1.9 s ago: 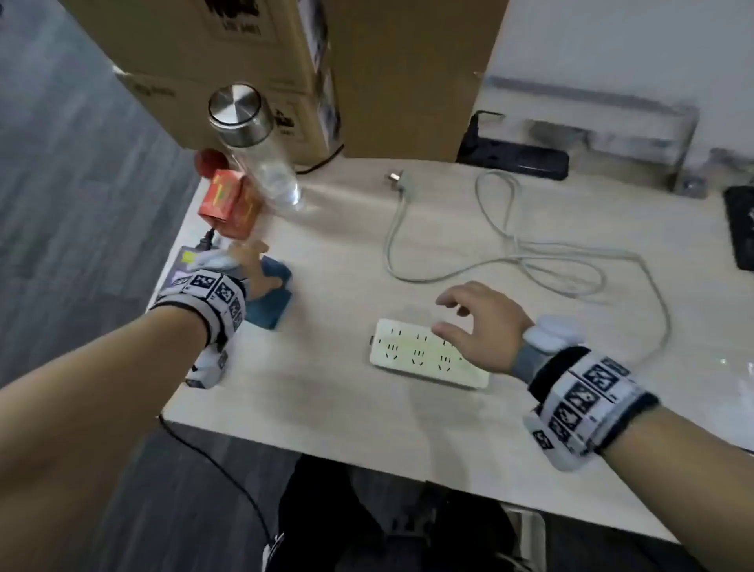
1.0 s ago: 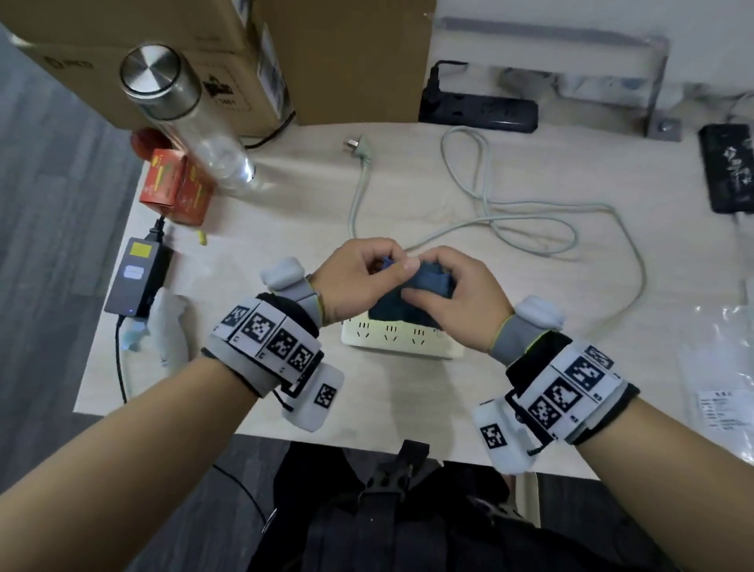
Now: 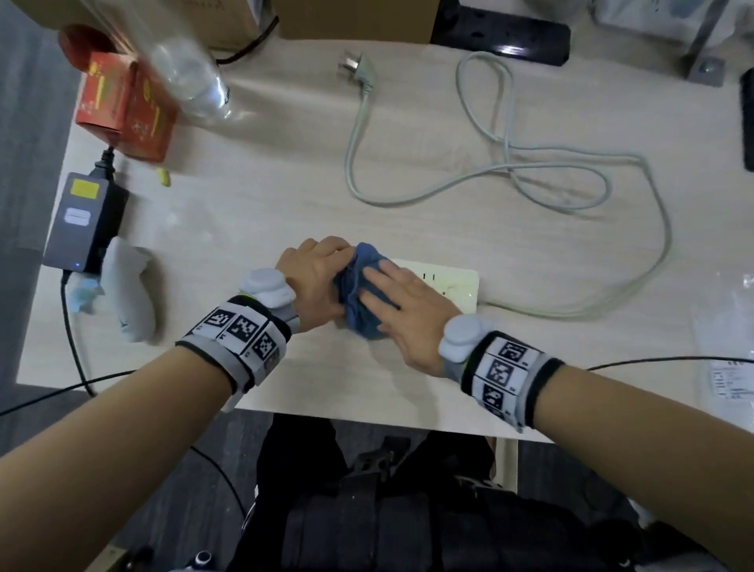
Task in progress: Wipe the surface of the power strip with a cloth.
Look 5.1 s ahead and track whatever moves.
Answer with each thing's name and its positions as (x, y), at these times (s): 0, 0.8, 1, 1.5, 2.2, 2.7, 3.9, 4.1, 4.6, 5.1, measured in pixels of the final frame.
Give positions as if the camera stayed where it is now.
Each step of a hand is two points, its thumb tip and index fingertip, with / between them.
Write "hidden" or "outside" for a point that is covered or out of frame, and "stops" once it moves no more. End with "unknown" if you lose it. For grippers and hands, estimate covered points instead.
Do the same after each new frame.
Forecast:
blue cloth: (362, 290) (365, 289) (432, 297) (393, 277) (407, 275) (364, 265) (390, 279) (373, 272) (392, 277) (452, 283)
left hand: (351, 311)/(356, 261) (361, 314)/(358, 265) (357, 318)/(364, 258) (359, 318)/(361, 257) (355, 316)/(360, 255) (360, 315)/(350, 274) (364, 310)/(362, 255) (367, 308)/(360, 263) (368, 312)/(366, 259) (362, 315)/(361, 253)
right hand: (385, 328)/(368, 293) (388, 328)/(376, 295) (458, 337)/(447, 299) (420, 274)/(405, 277) (420, 330)/(398, 292) (370, 324)/(360, 285) (389, 358)/(377, 298) (372, 348)/(364, 290) (394, 334)/(380, 298) (459, 294)/(452, 290)

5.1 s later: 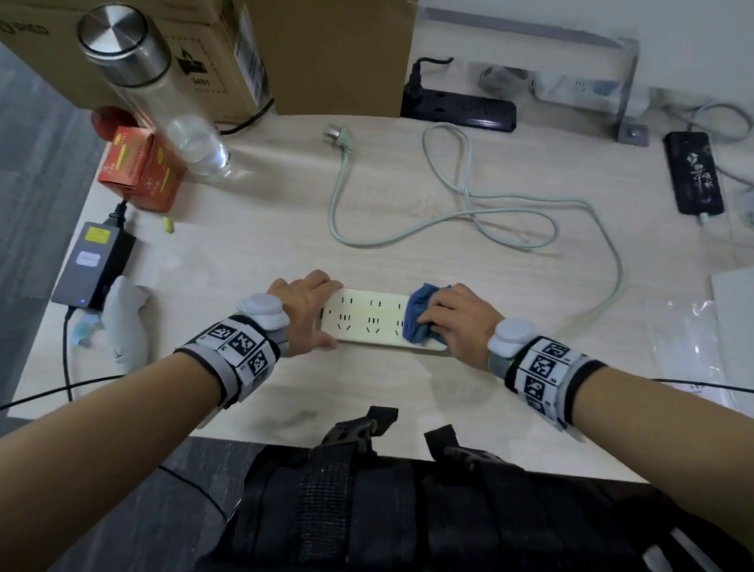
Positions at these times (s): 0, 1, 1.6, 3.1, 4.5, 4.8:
blue cloth: (423, 314) (326, 319) (365, 305) (407, 320) (435, 317) (438, 300)
white power strip with cord: (384, 320) (387, 318) (380, 319) (378, 319) (385, 320) (386, 302)
left hand: (340, 344)/(340, 288) (340, 345)/(336, 305) (337, 343)/(339, 289) (336, 346)/(338, 295) (346, 320)/(337, 311) (335, 314)/(328, 302)
right hand: (429, 323)/(423, 320) (332, 321)/(332, 317) (379, 308)/(374, 306) (412, 329)/(409, 324) (451, 320)/(437, 302) (452, 299)/(442, 283)

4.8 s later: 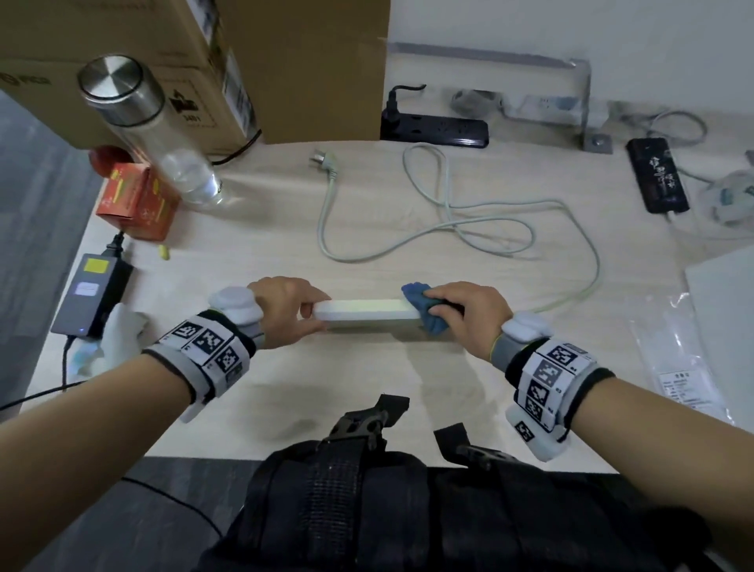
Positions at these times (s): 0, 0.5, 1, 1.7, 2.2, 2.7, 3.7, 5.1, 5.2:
blue cloth: (425, 307) (343, 304) (412, 305) (425, 308) (338, 307) (418, 306) (441, 327) (433, 329) (408, 325)
white power strip with cord: (376, 311) (379, 310) (379, 310) (380, 310) (384, 310) (380, 309) (388, 340) (389, 320) (389, 321)
left hand: (327, 326)/(320, 315) (329, 313)/(325, 307) (328, 316)/(331, 308) (329, 318)/(332, 310) (332, 318)/(325, 305) (332, 314)/(336, 308) (351, 362)/(341, 319) (346, 328)/(343, 311) (348, 327)/(344, 312)
right hand: (439, 304)/(428, 290) (379, 325)/(352, 310) (435, 322)/(423, 309) (452, 332)/(436, 313) (361, 324)/(348, 313) (435, 316)/(424, 307) (453, 328)/(447, 325) (450, 329)/(441, 327) (424, 324)/(421, 327)

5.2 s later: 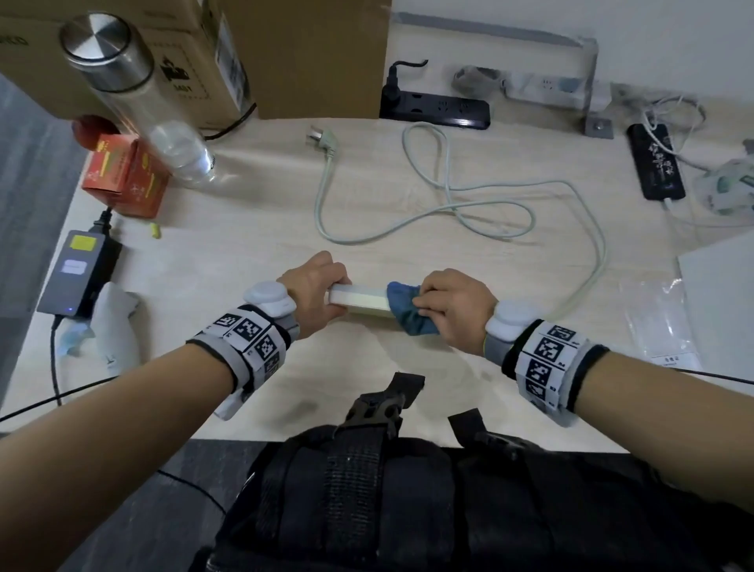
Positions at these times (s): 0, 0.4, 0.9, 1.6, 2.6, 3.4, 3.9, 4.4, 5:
blue cloth: (408, 308) (366, 299) (371, 298) (408, 300) (450, 288) (459, 283) (435, 275) (433, 301) (336, 310)
left hand: (347, 309)/(343, 294) (347, 306)/(339, 294) (346, 309)/(341, 294) (348, 311)/(342, 295) (345, 300)/(337, 285) (325, 268)/(324, 309) (342, 338)/(329, 274) (346, 334)/(344, 277) (341, 326)/(338, 296)
right hand: (424, 306)/(421, 310) (380, 312)/(377, 308) (387, 307)/(385, 309) (426, 306)/(427, 315) (475, 287)/(461, 285) (479, 284)/(467, 276) (449, 262)/(441, 254) (448, 316)/(429, 282) (343, 324)/(333, 310)

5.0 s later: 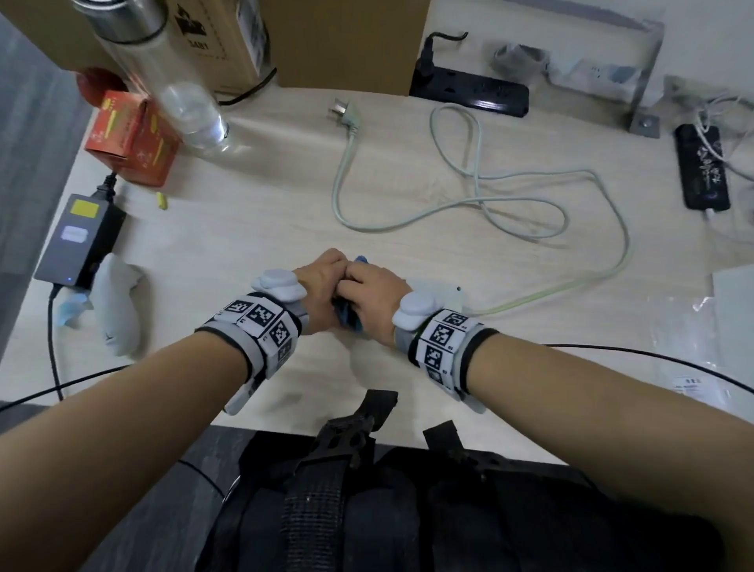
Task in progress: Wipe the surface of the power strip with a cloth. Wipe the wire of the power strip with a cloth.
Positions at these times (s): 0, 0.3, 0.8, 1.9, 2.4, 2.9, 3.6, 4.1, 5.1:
blue cloth: (349, 302) (448, 298) (355, 285) (442, 299) (437, 297) (364, 297) (363, 295) (402, 298) (540, 297)
white power strip with cord: (401, 303) (399, 303) (403, 302) (408, 305) (408, 304) (412, 303) (410, 303) (408, 305) (419, 303)
left hand: (353, 319)/(352, 287) (356, 328)/(359, 271) (356, 322)/(352, 287) (366, 329)/(368, 272) (366, 331)/(369, 274) (368, 331)/(369, 286) (366, 330)/(365, 288) (365, 333)/(366, 278) (452, 348)/(457, 273)
right hand: (356, 317)/(346, 302) (456, 308)/(442, 300) (355, 323)/(339, 306) (462, 334)/(437, 311) (457, 338)/(436, 310) (379, 336)/(361, 323) (383, 333)/(362, 323) (431, 336)/(402, 319) (562, 298)/(550, 281)

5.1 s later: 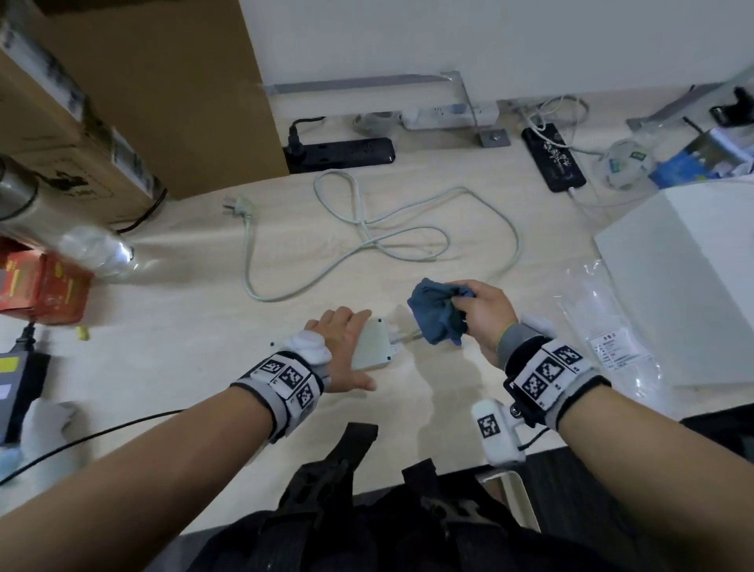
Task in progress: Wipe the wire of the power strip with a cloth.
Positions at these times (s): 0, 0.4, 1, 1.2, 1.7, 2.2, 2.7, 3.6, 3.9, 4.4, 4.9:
blue cloth: (438, 310) (464, 293) (417, 259) (421, 244) (413, 213) (410, 251) (412, 258) (417, 216) (441, 211) (384, 200) (417, 221)
white power strip with cord: (338, 350) (336, 317) (343, 253) (349, 255) (348, 309) (318, 297) (327, 304) (352, 282) (308, 286) (342, 256) (312, 302)
left hand: (378, 382)/(367, 312) (368, 344)/(348, 296) (368, 263)/(342, 241) (365, 256)/(352, 237) (404, 307)/(396, 237) (373, 285)/(362, 232) (379, 298)/(371, 243) (403, 298)/(381, 233) (387, 309)/(377, 240) (379, 272)/(346, 226) (384, 318)/(369, 253)
right hand: (457, 305)/(440, 294) (486, 282)/(475, 278) (444, 236)/(416, 239) (412, 223)/(406, 227) (409, 213)/(391, 222) (431, 226)/(413, 231) (443, 226)/(426, 243) (431, 173)/(406, 185) (471, 162)/(444, 186) (411, 175)/(374, 176) (432, 186)/(405, 191)

